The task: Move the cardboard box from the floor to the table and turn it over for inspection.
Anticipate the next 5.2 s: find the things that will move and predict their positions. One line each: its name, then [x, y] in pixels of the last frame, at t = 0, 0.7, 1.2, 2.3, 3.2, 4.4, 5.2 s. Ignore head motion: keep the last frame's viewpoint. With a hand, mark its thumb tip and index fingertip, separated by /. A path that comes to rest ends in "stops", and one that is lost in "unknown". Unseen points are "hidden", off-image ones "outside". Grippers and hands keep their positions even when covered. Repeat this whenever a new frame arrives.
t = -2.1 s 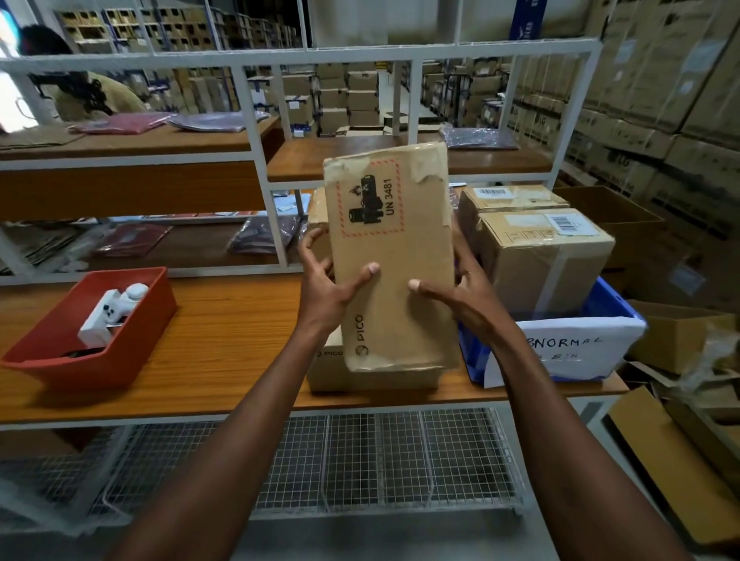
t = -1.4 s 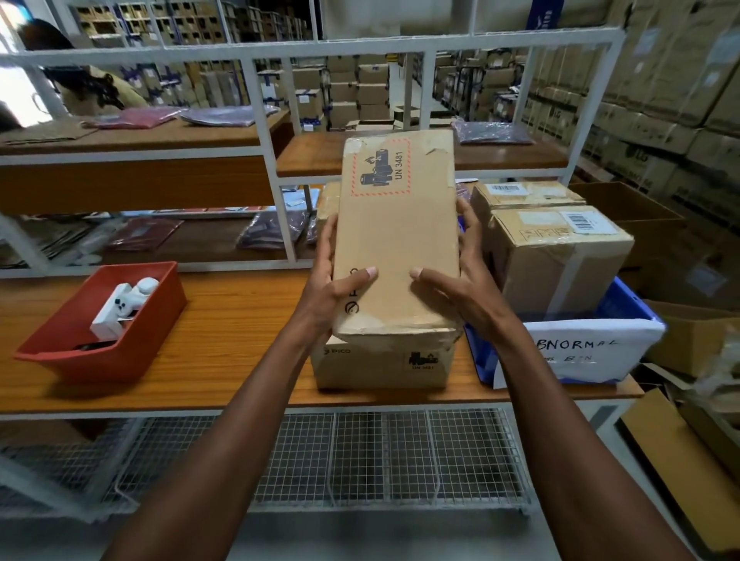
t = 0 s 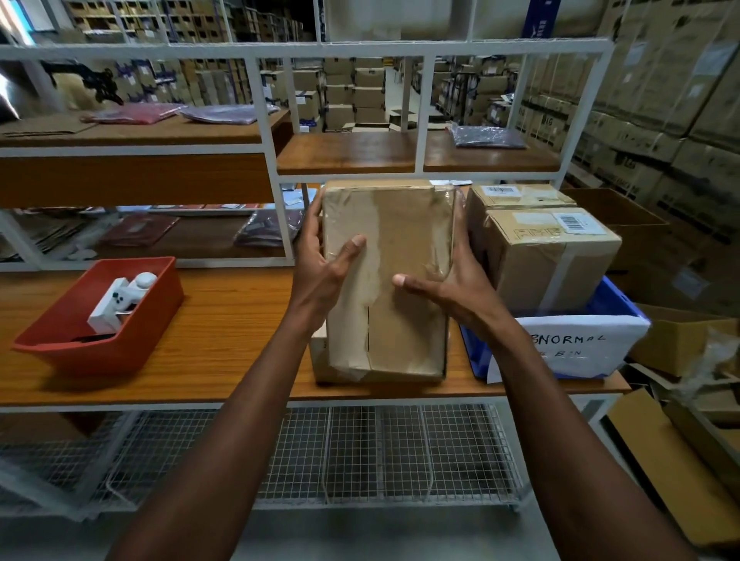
brown PICO cardboard box: [387, 281] [400, 259] [409, 235] [413, 280] [415, 270] [416, 246] [420, 271]
left hand: [362, 236]/[320, 193] [385, 276]/[331, 196] [395, 285]/[344, 194] [400, 266]/[340, 174] [388, 250]/[376, 202] [386, 268]/[372, 223] [407, 305]/[365, 204]
right hand: [392, 277]/[458, 184] [412, 255]/[458, 206] [431, 238]/[471, 180] [429, 224]/[460, 180] [432, 239]/[474, 196] [440, 225]/[455, 206] [462, 232]/[468, 198]

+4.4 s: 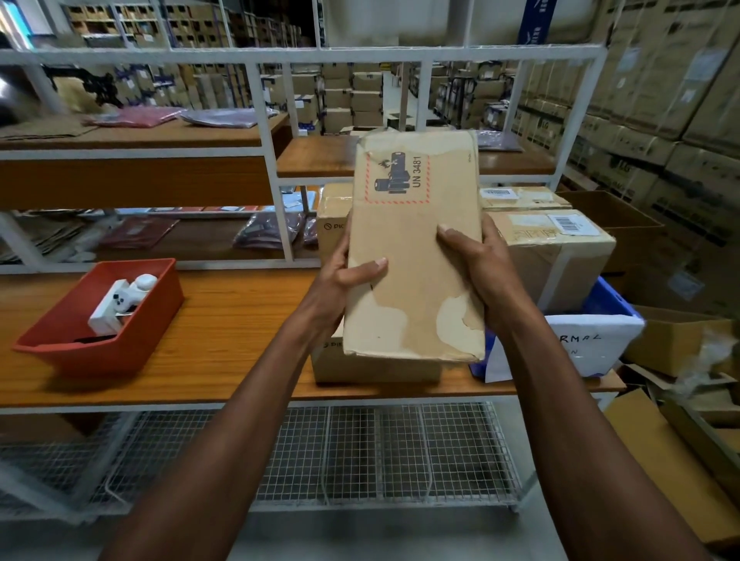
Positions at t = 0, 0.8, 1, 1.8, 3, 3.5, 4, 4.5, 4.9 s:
brown PICO cardboard box: [415, 246] [418, 270] [402, 279] [434, 275] [425, 264] [409, 253] [404, 264] [411, 272] [405, 274]
left hand: [385, 267]/[371, 224] [406, 302]/[365, 206] [385, 251]/[343, 192] [378, 264]/[363, 230] [350, 264]/[341, 278] [336, 268]/[317, 269] [303, 247]/[324, 247] [314, 230]/[335, 227] [313, 255]/[322, 239]
right hand: [438, 225]/[452, 207] [459, 232]/[465, 199] [465, 220]/[461, 195] [470, 243]/[508, 203] [500, 235]/[523, 220] [491, 218]/[486, 213] [513, 230]/[471, 237] [511, 245]/[475, 250] [494, 272]/[472, 276]

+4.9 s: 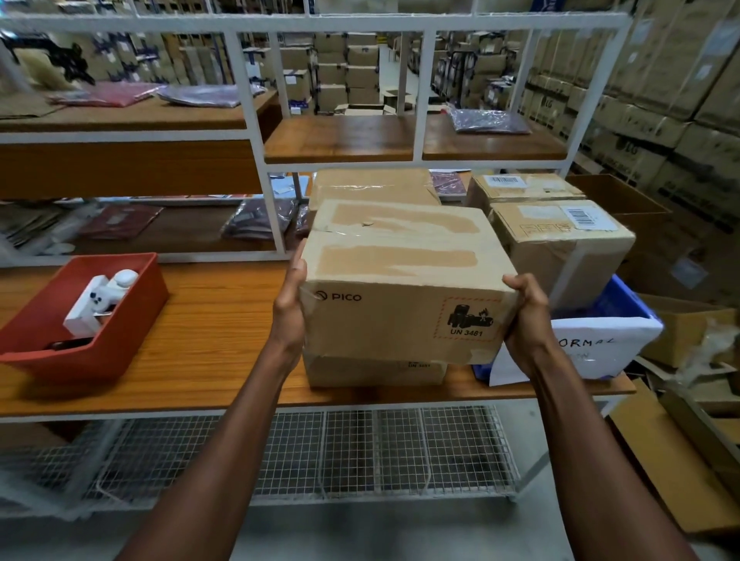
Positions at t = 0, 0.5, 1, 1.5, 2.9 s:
brown PICO cardboard box: [407, 281] [382, 277] [377, 269] stops
left hand: [302, 261]/[313, 240] [290, 271]/[296, 252] stops
right hand: [507, 279]/[481, 282] [466, 281]/[449, 264] [456, 269]/[442, 259] [457, 263]/[441, 255] [457, 266]/[443, 274]

